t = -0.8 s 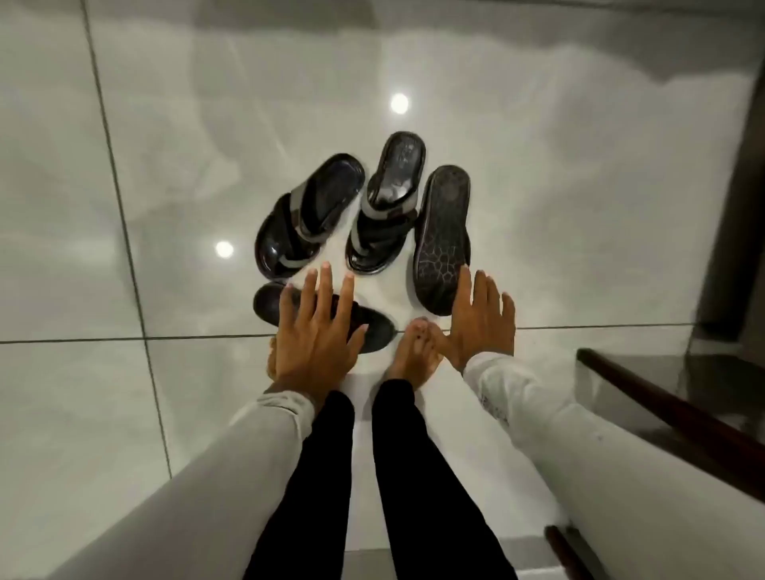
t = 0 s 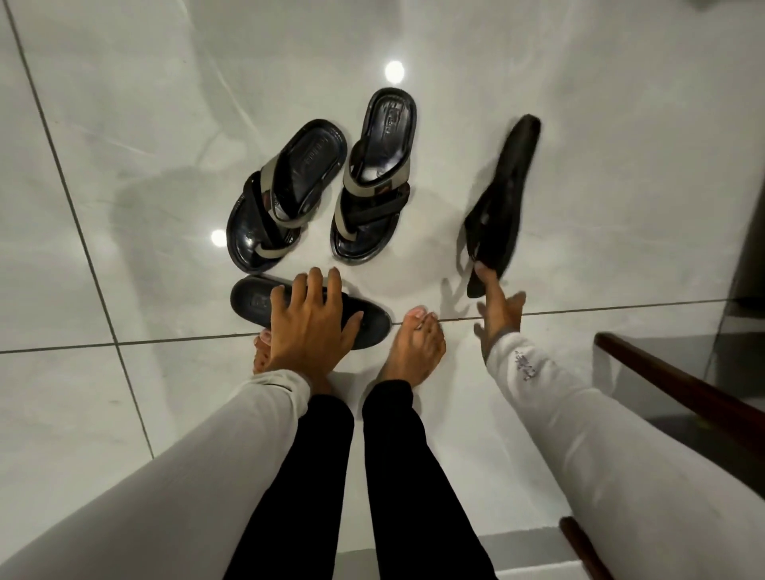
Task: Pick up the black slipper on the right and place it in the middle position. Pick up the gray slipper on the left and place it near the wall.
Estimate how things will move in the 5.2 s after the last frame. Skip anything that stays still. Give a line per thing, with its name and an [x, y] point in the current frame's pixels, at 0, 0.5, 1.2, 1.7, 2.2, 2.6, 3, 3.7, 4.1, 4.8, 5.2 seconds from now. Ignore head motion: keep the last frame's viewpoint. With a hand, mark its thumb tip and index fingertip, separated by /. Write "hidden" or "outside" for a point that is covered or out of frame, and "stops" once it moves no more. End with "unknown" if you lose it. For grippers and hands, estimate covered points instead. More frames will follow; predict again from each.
all-black flip-flop: [502, 206] [535, 215] [544, 198] [580, 144] [587, 140] stops
all-black flip-flop: [311, 311] [310, 314] [423, 248] [514, 154] [514, 148] stops
black slipper with gray straps: [285, 196] [285, 196] [285, 196] [285, 196] [285, 196] [289, 191] [226, 196] [227, 203] [140, 124] [77, 50] [90, 65]
black slipper with gray straps: [374, 176] [374, 176] [374, 176] [374, 176] [374, 176] [370, 178] [313, 190] [284, 189] [179, 111] [167, 68] [167, 68]
left hand: [359, 313]/[327, 273] [360, 332]/[330, 318] [453, 280]/[441, 261] [550, 183]/[548, 163] [394, 230]/[391, 195] [284, 224]/[282, 211] [226, 212]/[220, 205] [222, 234]/[192, 167] [123, 149]/[86, 70] [103, 119]/[54, 11] [312, 221]/[289, 88]
right hand: [471, 267]/[515, 289] [499, 269]/[521, 229] [546, 245]/[543, 217] [591, 180]/[589, 160] [542, 228]/[546, 184] [373, 209]/[368, 170] [302, 208]/[295, 195] [273, 217]/[304, 167] [178, 113]/[184, 54] [212, 107]/outside [412, 195]/[438, 85]

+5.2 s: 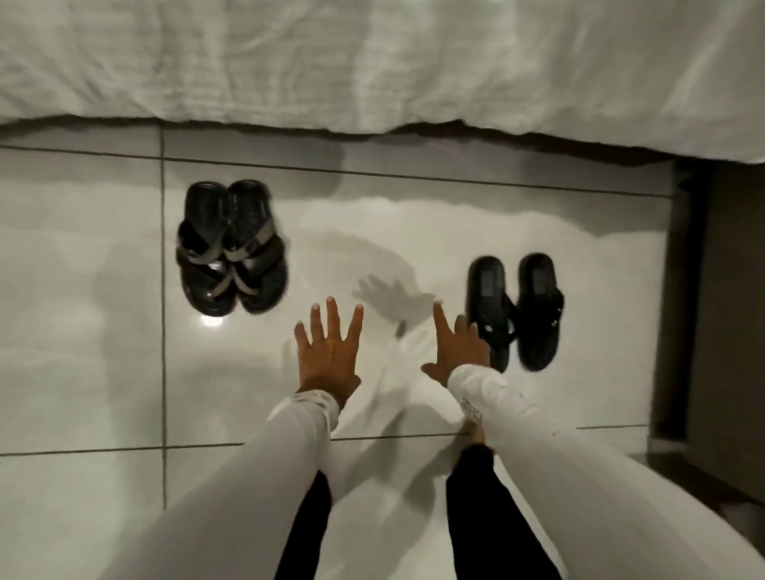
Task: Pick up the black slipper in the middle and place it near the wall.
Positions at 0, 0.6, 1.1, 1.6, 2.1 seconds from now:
all-black flip-flop: [539, 311] [539, 311] [534, 308] [551, 271] [570, 265]
all-black flip-flop: [490, 313] [490, 313] [494, 308] [523, 263] [541, 263]
left hand: [359, 378]/[356, 302] [506, 367]/[501, 309] [505, 342]/[496, 289] [525, 295]/[522, 244] [531, 316]/[517, 262]
right hand: [424, 365]/[442, 301] [558, 358]/[561, 307] [534, 336]/[550, 296] [549, 297]/[568, 256] [566, 304]/[585, 259]

